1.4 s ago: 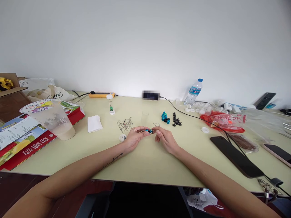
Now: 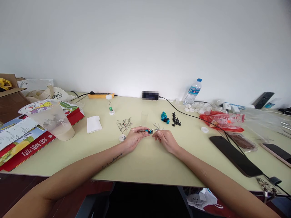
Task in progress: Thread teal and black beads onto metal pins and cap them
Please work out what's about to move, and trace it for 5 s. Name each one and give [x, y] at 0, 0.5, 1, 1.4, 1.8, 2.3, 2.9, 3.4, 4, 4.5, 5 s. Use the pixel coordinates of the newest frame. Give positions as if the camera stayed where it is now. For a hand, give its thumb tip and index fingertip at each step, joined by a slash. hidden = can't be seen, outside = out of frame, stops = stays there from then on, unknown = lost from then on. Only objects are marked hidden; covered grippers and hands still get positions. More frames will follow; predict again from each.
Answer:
teal and black beads on metal pin: [150, 131] [149, 133] [150, 134] [151, 132] [151, 138] [151, 133] [160, 115] [158, 123] [147, 132] [144, 133] [147, 133]
clear plastic tube with white base: [144, 119] [144, 119] [144, 119] [144, 119] [144, 119] [144, 119] [144, 119] [143, 130] [146, 131] [148, 132] [146, 130]
left hand: [148, 133]/[149, 129] [150, 135]/[149, 131] [149, 133]/[150, 132] [152, 136]/[153, 130] [152, 135]/[158, 136] [152, 133]/[152, 127] [153, 134]/[153, 128] [150, 134]/[150, 123] [149, 135]/[151, 125] [151, 135]/[149, 128] [145, 128]/[147, 126]
right hand: [158, 131]/[153, 137] [153, 135]/[152, 138] [151, 137]/[151, 140] [152, 136]/[151, 142] [160, 126]/[158, 127] [164, 127]/[159, 128] [178, 115]/[173, 112] [174, 117]/[167, 117] [165, 130]/[155, 128] [160, 136]/[153, 129] [173, 119]/[170, 119]

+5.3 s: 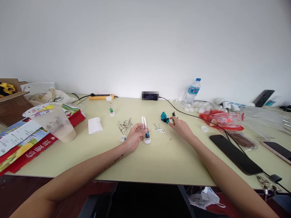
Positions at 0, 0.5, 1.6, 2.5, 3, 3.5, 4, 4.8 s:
white plastic cap: [205, 129] [205, 129] [205, 129] [188, 122] [182, 120] [181, 121] [166, 123] [161, 126]
left hand: [147, 131]/[146, 127] [147, 130]/[149, 125] [149, 132]/[151, 126] [150, 132]/[151, 128] [148, 130]/[148, 128] [151, 137]/[150, 128] stops

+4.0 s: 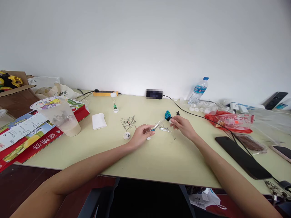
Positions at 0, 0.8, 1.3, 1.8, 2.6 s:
white plastic cap: [172, 122] [167, 125] [167, 126] [168, 122] [167, 124]
right hand: [172, 120]/[172, 122] [168, 126]/[165, 124] [166, 129]/[165, 127] [169, 125]/[164, 119] [168, 127]/[163, 120]

